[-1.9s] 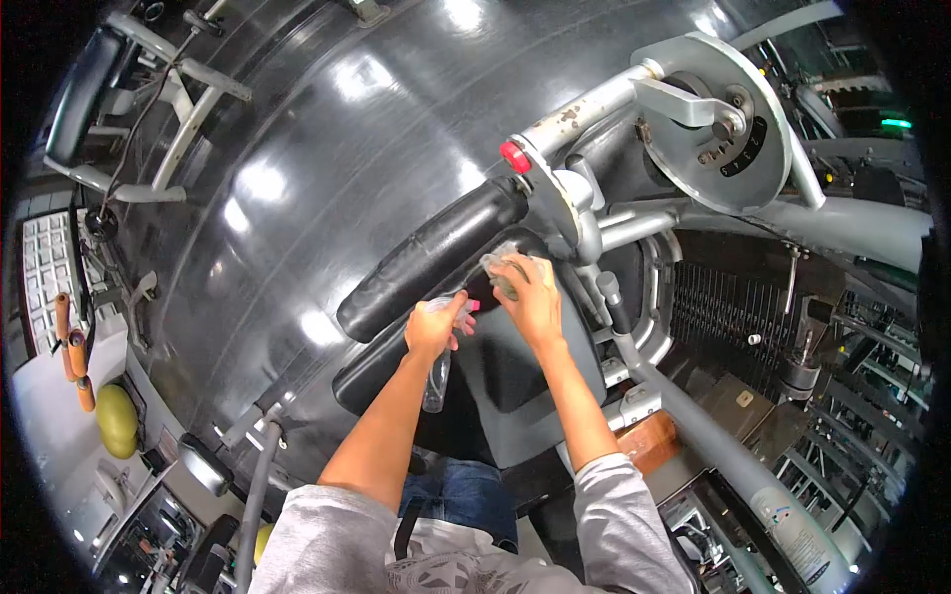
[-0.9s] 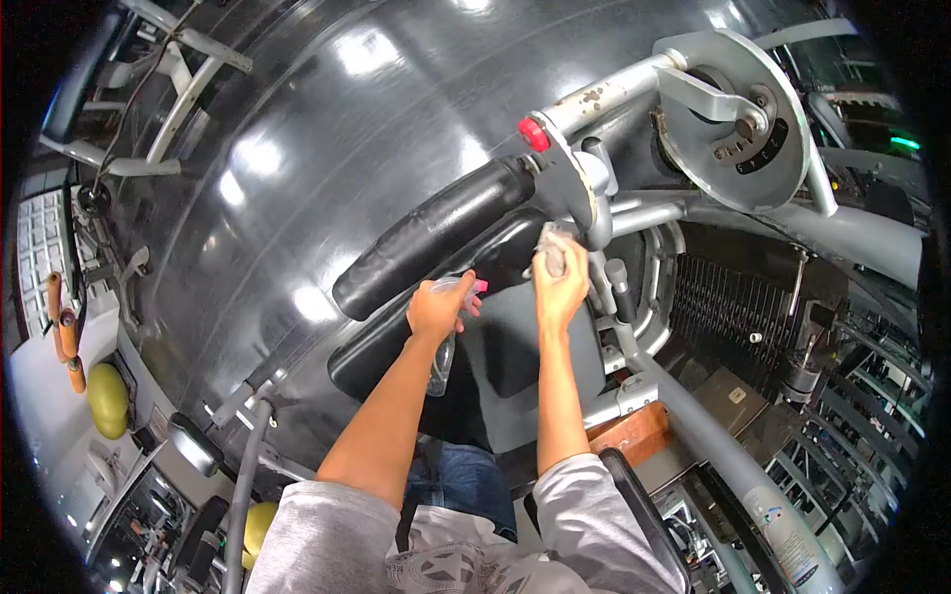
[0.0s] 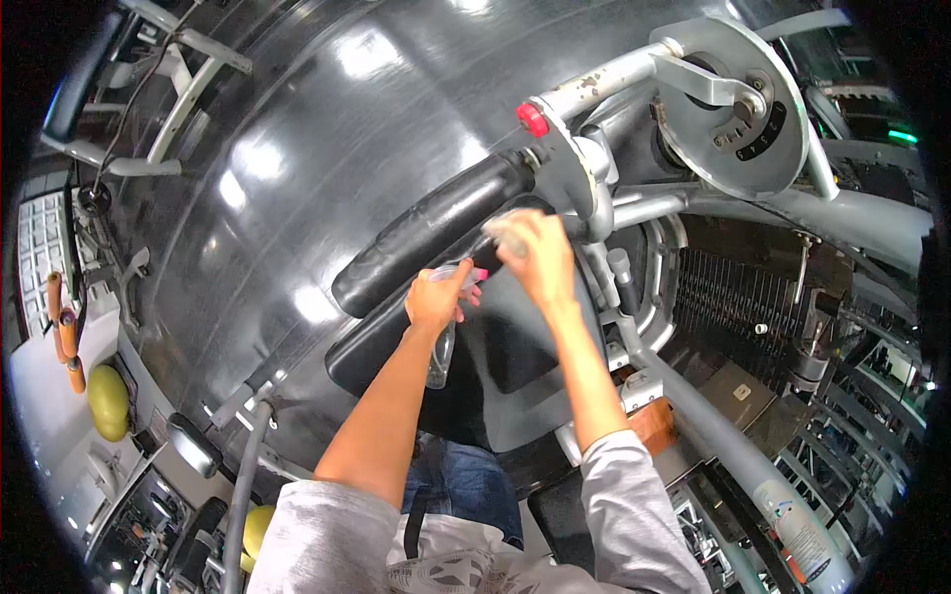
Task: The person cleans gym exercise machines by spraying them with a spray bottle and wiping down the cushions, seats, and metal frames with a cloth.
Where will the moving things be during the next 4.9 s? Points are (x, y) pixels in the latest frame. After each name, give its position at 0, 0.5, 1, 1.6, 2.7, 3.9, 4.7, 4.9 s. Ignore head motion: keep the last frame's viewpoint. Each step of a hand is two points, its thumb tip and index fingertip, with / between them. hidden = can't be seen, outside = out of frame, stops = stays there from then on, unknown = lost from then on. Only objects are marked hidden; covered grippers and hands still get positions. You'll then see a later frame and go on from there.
clear spray bottle with pink nozzle: (443, 337) (414, 353) (313, 341) (315, 340) (310, 340) (315, 343) (307, 349) (294, 353)
crumpled gray cleaning cloth: (505, 233) (456, 242) (519, 242) (500, 277) (425, 257) (439, 293) (362, 355) (354, 340)
left hand: (471, 255)/(480, 274) (458, 302)/(453, 313) (349, 331)/(342, 317) (354, 324)/(341, 316) (342, 323)/(327, 313) (344, 323)/(330, 313) (325, 327)/(311, 317) (294, 342)/(292, 333)
right hand: (505, 244)/(495, 223) (457, 249)/(452, 241) (512, 249)/(514, 231) (496, 271)/(504, 258) (417, 261)/(421, 260) (439, 303)/(434, 292) (368, 364)/(354, 353) (361, 349)/(348, 336)

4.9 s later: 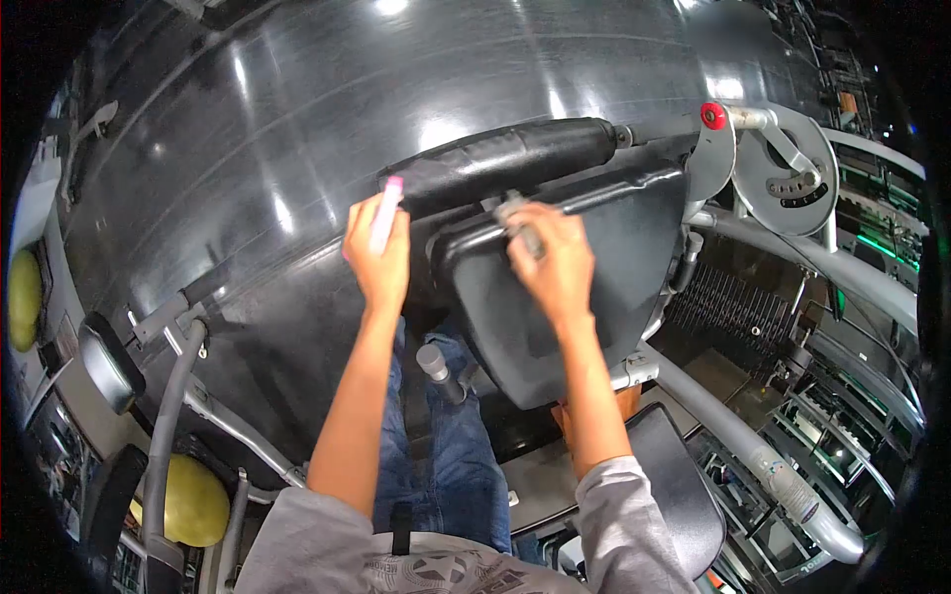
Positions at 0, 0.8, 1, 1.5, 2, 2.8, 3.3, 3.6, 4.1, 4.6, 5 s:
clear spray bottle with pink nozzle: (383, 223) (341, 281) (339, 288) (347, 298) (380, 313) (385, 318) (340, 323) (362, 306) (459, 315) (512, 283) (525, 279)
crumpled gray cleaning cloth: (517, 223) (522, 216) (441, 215) (432, 284) (486, 248) (466, 259) (455, 301) (456, 317) (515, 288) (588, 284) (568, 292)
left hand: (393, 206)/(392, 193) (357, 272)/(360, 266) (354, 279)/(356, 271) (361, 289)/(359, 278) (408, 310)/(404, 291) (392, 297)/(388, 293) (347, 301)/(346, 297) (366, 286)/(367, 280) (520, 236)/(519, 239) (596, 219)/(576, 236) (594, 211)/(572, 227)
right hand: (517, 237)/(517, 215) (496, 199)/(503, 191) (438, 225)/(443, 214) (437, 315)/(444, 311) (480, 271)/(482, 253) (447, 280)/(443, 258) (431, 323)/(437, 313) (468, 347)/(461, 335) (505, 299)/(513, 283) (590, 274)/(602, 261) (563, 296)/(571, 276)

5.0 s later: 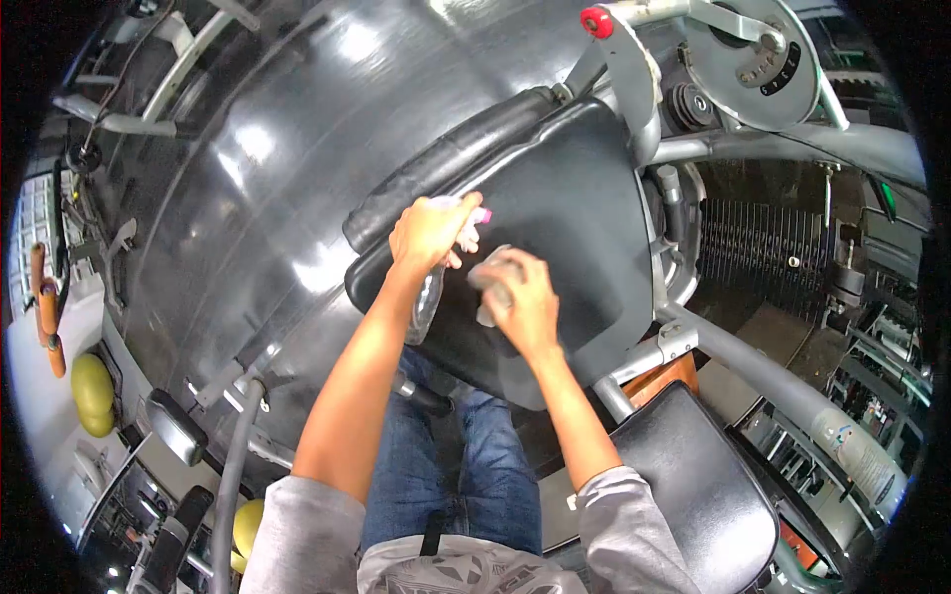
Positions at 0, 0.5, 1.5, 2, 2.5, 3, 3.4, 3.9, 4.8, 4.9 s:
clear spray bottle with pink nozzle: (431, 287) (431, 278) (431, 277) (426, 275) (445, 280) (529, 246) (535, 240) stops
crumpled gray cleaning cloth: (493, 285) (495, 262) (557, 187) (593, 201) (601, 226) (614, 215) (619, 156) (639, 225) (631, 220) (599, 237)
left hand: (478, 193)/(476, 217) (472, 193)/(474, 217) (476, 189)/(472, 215) (470, 189)/(467, 215) (489, 196)/(483, 216) (590, 210)/(565, 225) stops
right hand: (492, 290)/(487, 268) (502, 268)/(498, 240) (556, 193)/(557, 176) (594, 193)/(600, 180) (611, 208)/(618, 197) (621, 206)/(633, 195) (629, 133)/(631, 129) (651, 212)/(651, 212) (624, 223)/(636, 208) (592, 245)/(603, 225)

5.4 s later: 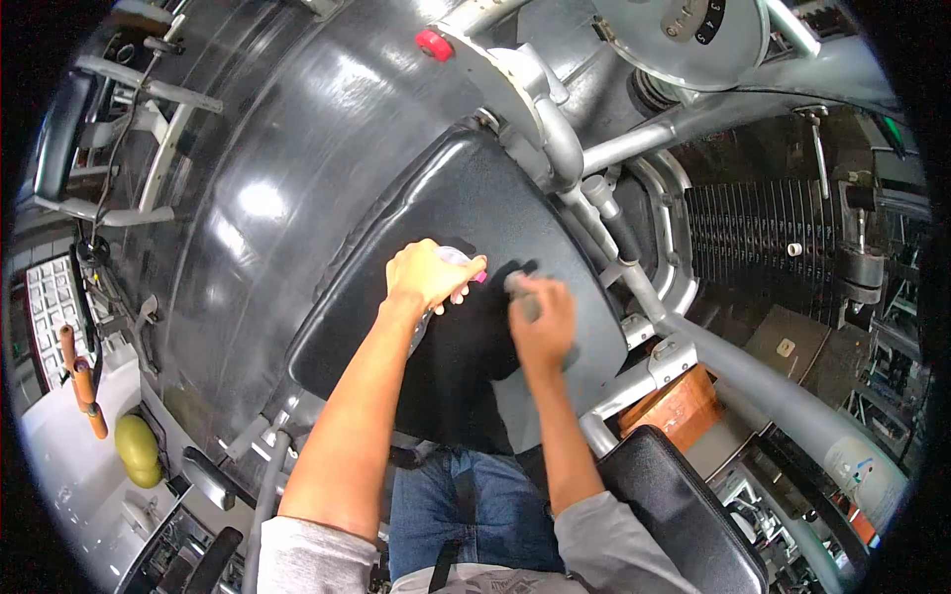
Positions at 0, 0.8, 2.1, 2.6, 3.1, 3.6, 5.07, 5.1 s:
clear spray bottle with pink nozzle: (425, 309) (386, 389) (343, 454) (347, 459) (348, 458) (358, 477) (413, 393) (413, 393)
crumpled gray cleaning cloth: (523, 293) (439, 373) (382, 418) (380, 434) (387, 414) (392, 409) (439, 413) (439, 413)
left hand: (484, 257)/(462, 284) (415, 313)/(413, 335) (353, 443)/(352, 449) (353, 447)/(348, 445) (351, 441)/(351, 438) (359, 460)/(364, 456) (453, 330)/(444, 351) (454, 328)/(444, 352)
right hand: (517, 298)/(524, 280) (441, 377)/(437, 363) (392, 424)/(382, 413) (387, 434)/(371, 427) (382, 423)/(383, 420) (384, 426)/(382, 417) (442, 412)/(443, 401) (447, 408)/(449, 399)

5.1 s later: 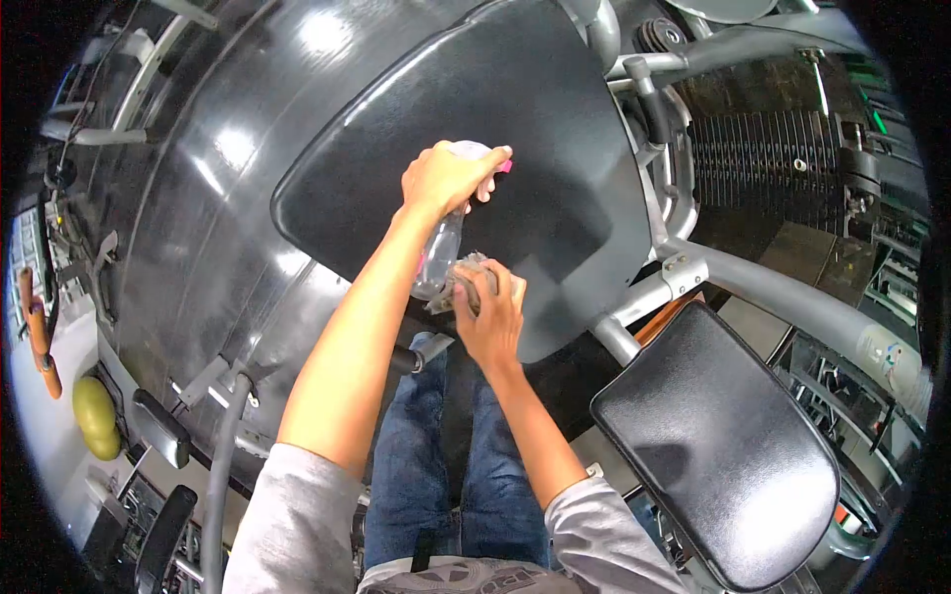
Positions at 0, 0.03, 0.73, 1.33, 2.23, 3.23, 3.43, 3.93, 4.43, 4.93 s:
clear spray bottle with pink nozzle: (443, 238) (442, 238) (448, 227) (454, 222) (504, 214) (507, 208) (506, 212) (501, 210) stops
crumpled gray cleaning cloth: (464, 281) (464, 282) (521, 238) (537, 206) (608, 123) (631, 211) (597, 153) (631, 205) (635, 223) (619, 231)
left hand: (508, 150)/(488, 184) (509, 149)/(487, 185) (507, 152)/(494, 172) (506, 144)/(493, 170) (563, 158)/(541, 178) (564, 160)/(540, 183) (564, 159)/(541, 181) (562, 160)/(538, 180) stops
right hand: (468, 279)/(470, 266) (475, 275)/(476, 264) (537, 221)/(542, 209) (555, 192)/(564, 179) (620, 101)/(625, 95) (639, 208)/(644, 208) (600, 157)/(612, 148) (642, 198)/(648, 192) (645, 216)/(650, 219) (631, 231)/(641, 225)

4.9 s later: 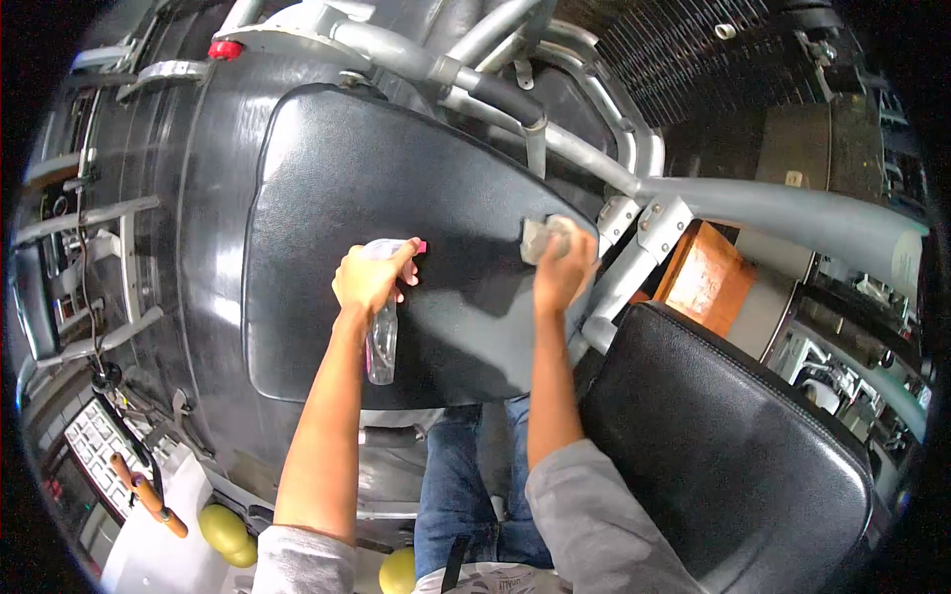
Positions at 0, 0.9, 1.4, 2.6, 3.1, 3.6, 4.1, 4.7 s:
clear spray bottle with pink nozzle: (382, 321) (383, 321) (382, 324) (410, 462) stops
crumpled gray cleaning cloth: (544, 239) (565, 234) (512, 235) (495, 272) (463, 335) (502, 378) (493, 362) (475, 370)
left hand: (419, 238)/(410, 262) (416, 235)/(410, 264) (416, 236)/(407, 265) (396, 417)/(410, 429) (409, 417)/(412, 431) (408, 417)/(412, 429) (407, 415)/(411, 421) (403, 411)/(409, 414)
right hand: (558, 232)/(567, 218) (566, 233)/(581, 226) (523, 236)/(531, 219) (490, 282)/(504, 261) (465, 347)/(468, 330) (499, 388)/(497, 373) (495, 369)/(491, 356) (479, 379)/(472, 366)

